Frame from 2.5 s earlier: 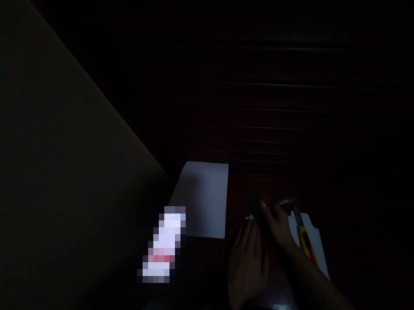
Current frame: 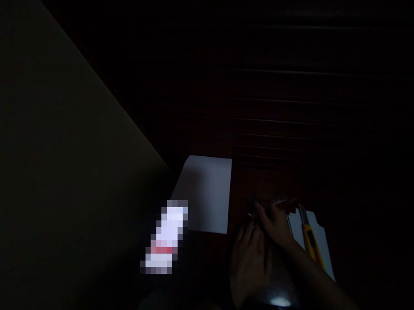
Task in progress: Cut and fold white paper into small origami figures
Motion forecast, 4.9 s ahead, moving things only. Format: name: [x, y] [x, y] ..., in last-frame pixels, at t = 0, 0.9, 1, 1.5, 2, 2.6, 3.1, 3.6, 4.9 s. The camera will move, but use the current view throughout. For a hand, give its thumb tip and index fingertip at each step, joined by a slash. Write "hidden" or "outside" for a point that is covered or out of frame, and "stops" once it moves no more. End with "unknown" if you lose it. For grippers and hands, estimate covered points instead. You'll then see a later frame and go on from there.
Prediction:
slim pen: [273, 204] [272, 205] [272, 205] [279, 203] hidden hidden [296, 237] stops
small white paper star figure: [251, 215] [251, 215] [251, 215] [253, 215] [261, 223] [261, 224] [259, 220] [259, 221] [260, 218]
left hand: [273, 251]/[267, 226] [273, 252]/[267, 226] [274, 252]/[267, 226] [274, 252]/[266, 224] [265, 244]/[266, 229] [252, 225]/[253, 230] [240, 216]/[244, 221] [240, 217]/[244, 223] [242, 218]/[245, 225]
right hand: [258, 206]/[258, 210] [257, 207]/[258, 213] [257, 207]/[258, 212] [266, 202]/[263, 203] [305, 229]/[286, 211] [293, 237]/[286, 227] [260, 226]/[261, 239] [262, 227]/[263, 243] [264, 227]/[267, 244]

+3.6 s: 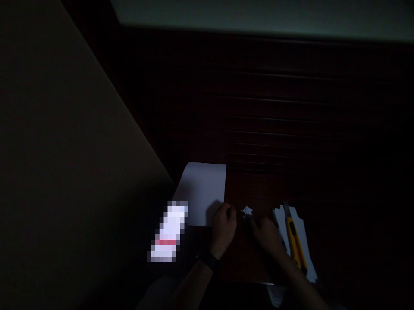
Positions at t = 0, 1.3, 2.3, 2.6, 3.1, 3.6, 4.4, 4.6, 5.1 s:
small white paper star figure: [247, 212] [248, 208] [258, 191] [268, 186] stops
smartphone with lit screen: [169, 232] [169, 232] [169, 232] [169, 232] [167, 234] [167, 238] [166, 240] stops
left hand: [232, 208]/[236, 213] [233, 209]/[237, 214] [238, 217]/[241, 222] [232, 227]/[235, 232] [157, 264]/[147, 253] [155, 285]/[133, 261] [153, 292]/[132, 265] [153, 290]/[135, 264] [152, 286]/[137, 263]
right hand: [250, 217]/[252, 231] [252, 217]/[255, 232] [265, 194]/[260, 188] [276, 185]/[272, 179] [219, 222]/[220, 216] [209, 219]/[214, 213] [211, 225]/[216, 219] [211, 226]/[217, 220] unknown

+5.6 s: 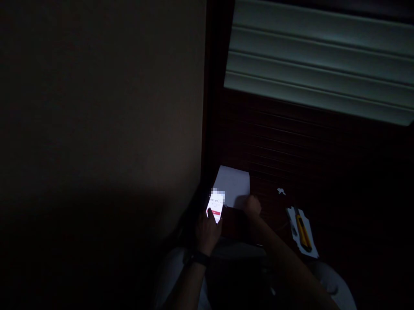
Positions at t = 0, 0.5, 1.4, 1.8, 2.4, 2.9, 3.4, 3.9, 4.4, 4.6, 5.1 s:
white sheet of paper: [232, 188] [232, 187] [232, 187] [232, 187] [231, 182] [245, 170] [254, 213] [267, 230] [269, 213] [266, 208] [268, 207]
right hand: [245, 202]/[248, 199] [243, 199]/[247, 198] [244, 201]/[247, 200] [244, 197]/[247, 196] [240, 178]/[241, 184] [266, 177]/[264, 180] [284, 238]/[283, 238] [313, 249]/[303, 240] [301, 213]/[294, 205] [291, 203]/[285, 195] [289, 195]/[283, 190]

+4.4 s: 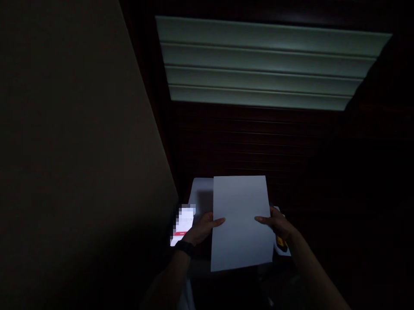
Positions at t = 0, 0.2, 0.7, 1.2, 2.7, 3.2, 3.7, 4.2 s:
white sheet of paper: [241, 221] [239, 211] [239, 202] [241, 191] [242, 211] stops
left hand: [224, 219]/[228, 216] [223, 205]/[226, 204] [223, 196]/[226, 192] unknown
right hand: [260, 218]/[256, 209] [253, 208]/[249, 200] [252, 199]/[249, 194] [255, 186]/[254, 183] [246, 189]/[247, 190] unknown

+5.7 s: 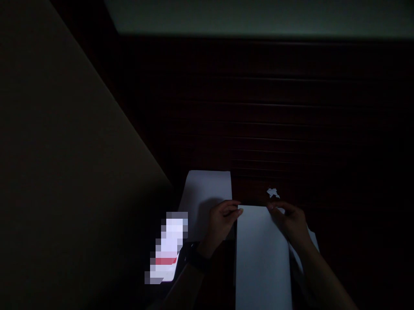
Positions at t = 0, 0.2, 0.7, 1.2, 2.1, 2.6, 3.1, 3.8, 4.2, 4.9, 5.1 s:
left hand: [243, 210]/[241, 204] [243, 210]/[241, 205] [241, 209]/[241, 205] [242, 210]/[241, 204] [242, 211]/[241, 206] [242, 210]/[241, 207] [237, 206]/[237, 203] stops

